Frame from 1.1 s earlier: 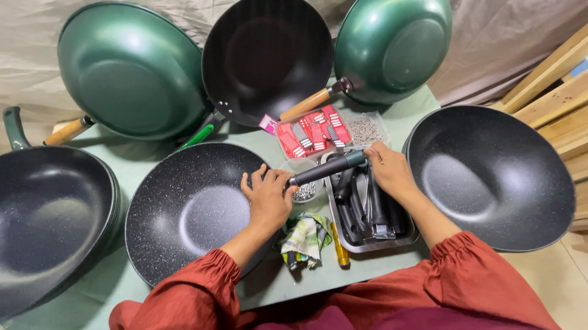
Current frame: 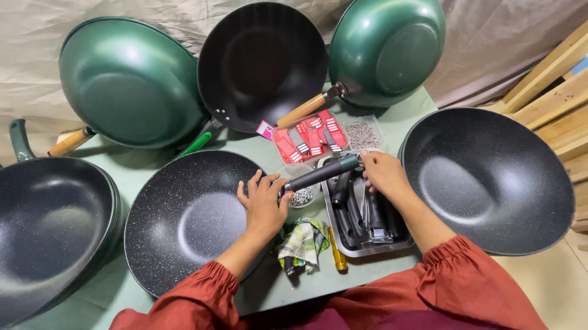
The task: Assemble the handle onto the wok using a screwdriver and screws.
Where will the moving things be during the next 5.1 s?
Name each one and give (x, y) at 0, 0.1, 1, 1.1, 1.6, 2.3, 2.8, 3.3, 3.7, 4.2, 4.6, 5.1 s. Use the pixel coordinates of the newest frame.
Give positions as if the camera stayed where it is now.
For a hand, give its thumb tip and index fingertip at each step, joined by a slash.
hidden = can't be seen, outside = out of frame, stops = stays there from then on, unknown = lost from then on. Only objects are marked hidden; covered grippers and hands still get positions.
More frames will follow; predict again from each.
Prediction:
small silver ball chain: hidden hidden hidden hidden hidden hidden hidden (358, 120) (352, 117) (320, 142) (298, 175) (279, 178)
left hand: (291, 195)/(284, 184) (290, 194)/(285, 184) (292, 196)/(289, 186) (306, 178)/(303, 170) (344, 147)/(344, 141) (346, 157)/(344, 150) (348, 134)/(347, 125) (353, 124)/(353, 123) (351, 127)/(350, 122) (312, 151)/(313, 146) (274, 188)/(284, 180) (258, 182)/(262, 174)
right hand: (363, 153)/(360, 165) (362, 154)/(359, 165) (369, 149)/(370, 154) (368, 138)/(368, 142) (354, 130)/(355, 131) (356, 141)/(355, 142) (366, 117)/(366, 124) (359, 104)/(357, 105) (357, 89)/(356, 89) (327, 128)/(328, 113) (310, 161)/(314, 139) (294, 174)/(295, 155)

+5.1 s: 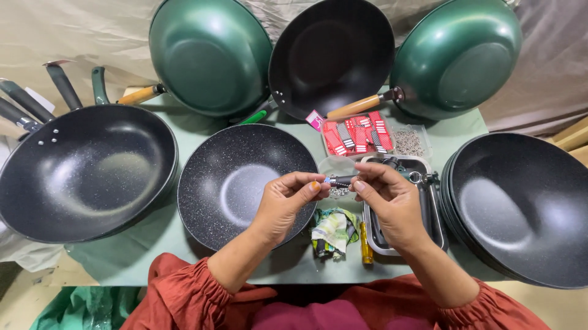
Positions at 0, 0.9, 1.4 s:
small silver ball chain: (340, 184) (323, 190) (324, 194)
left hand: (320, 184)/(323, 176) (307, 176)/(299, 177) (325, 188)/(317, 186)
right hand: (356, 184)/(359, 165) (339, 204)/(346, 200) (324, 215)/(323, 196)

